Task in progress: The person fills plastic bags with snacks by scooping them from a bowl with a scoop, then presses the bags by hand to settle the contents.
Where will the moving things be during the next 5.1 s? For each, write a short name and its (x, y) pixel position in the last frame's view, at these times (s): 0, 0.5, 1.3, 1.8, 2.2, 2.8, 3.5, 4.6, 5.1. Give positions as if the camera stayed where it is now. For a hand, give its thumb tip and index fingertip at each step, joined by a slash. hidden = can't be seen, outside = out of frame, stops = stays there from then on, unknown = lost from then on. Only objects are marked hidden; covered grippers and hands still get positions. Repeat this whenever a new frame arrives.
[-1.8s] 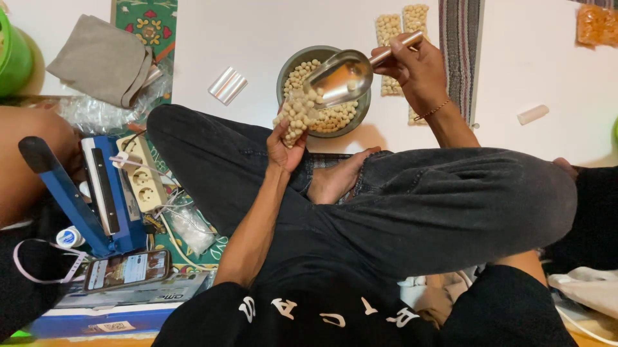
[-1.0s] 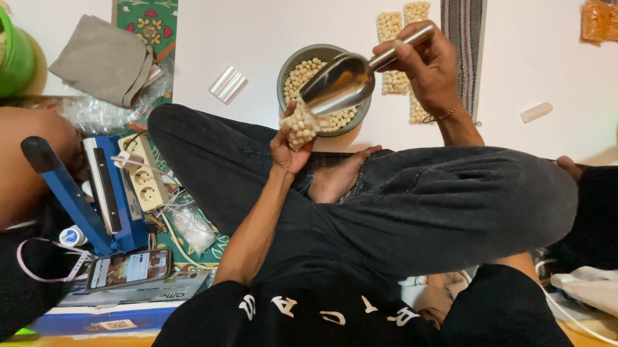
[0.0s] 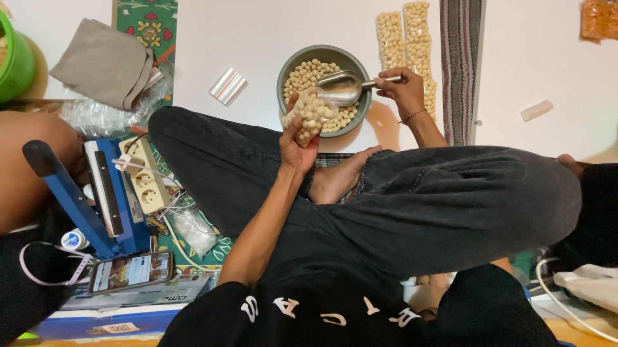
metal scoop: (350, 87) (338, 66) stops
clear plastic bag of round snacks: (311, 115) (334, 67) (344, 70) (348, 78) (345, 81) (345, 84) (347, 87) (346, 92) (348, 95)
left hand: (299, 116)/(294, 96) (318, 81)/(311, 55) (350, 101)/(343, 59) (346, 80)/(351, 63) (339, 76)/(345, 61) (337, 72)/(347, 68) (336, 76)/(345, 47) (349, 95)/(351, 77) (352, 88)/(354, 77)
right hand: (378, 80)/(387, 76) (378, 76)/(368, 41) (363, 56)/(360, 24) (354, 60)/(358, 55) (352, 64)/(358, 57) (349, 72)/(356, 63) (348, 66)/(352, 62) (352, 82)/(353, 74) (353, 77)/(352, 67)

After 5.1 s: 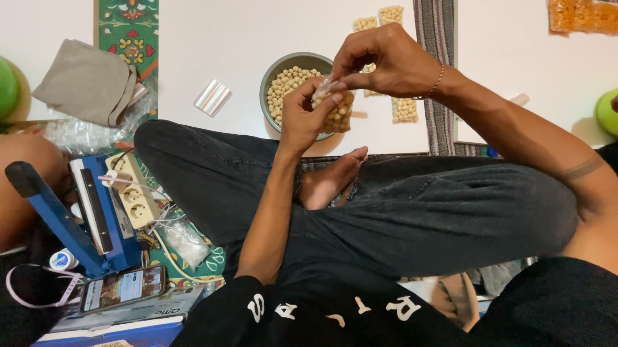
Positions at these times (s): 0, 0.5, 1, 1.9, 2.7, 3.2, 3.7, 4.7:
clear plastic bag of round snacks: (335, 106) (334, 104) (334, 100) (350, 106) (348, 102) (347, 118) (348, 114) (350, 121)
left hand: (339, 99)/(340, 88) (336, 97)/(340, 81) (323, 87)/(332, 84) (346, 97)/(353, 92) (337, 92)/(339, 84) (338, 110)/(343, 107) (342, 106)/(348, 99) (345, 115)/(350, 111)
right hand: (339, 89)/(338, 80) (338, 87)/(337, 79) (339, 87)/(323, 41) (334, 66)/(342, 62) (333, 72)/(340, 68) (348, 101)/(350, 95) (374, 70)/(368, 59) (364, 103)/(353, 103)

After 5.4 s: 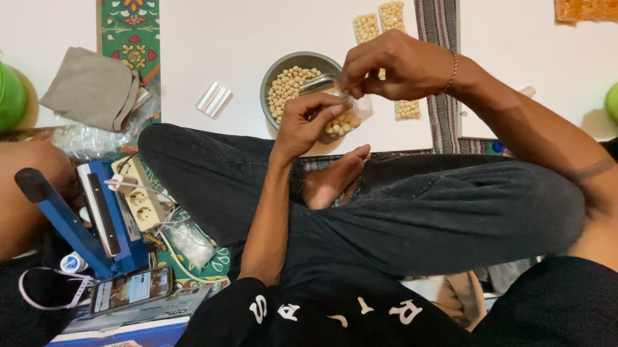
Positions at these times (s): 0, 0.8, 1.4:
clear plastic bag of round snacks: (346, 115) (335, 100) (336, 99)
left hand: (338, 110)/(343, 102) (326, 95)/(331, 88) (328, 95)/(332, 88)
right hand: (366, 87)/(358, 94) (353, 86)/(360, 81) (354, 87)/(354, 85)

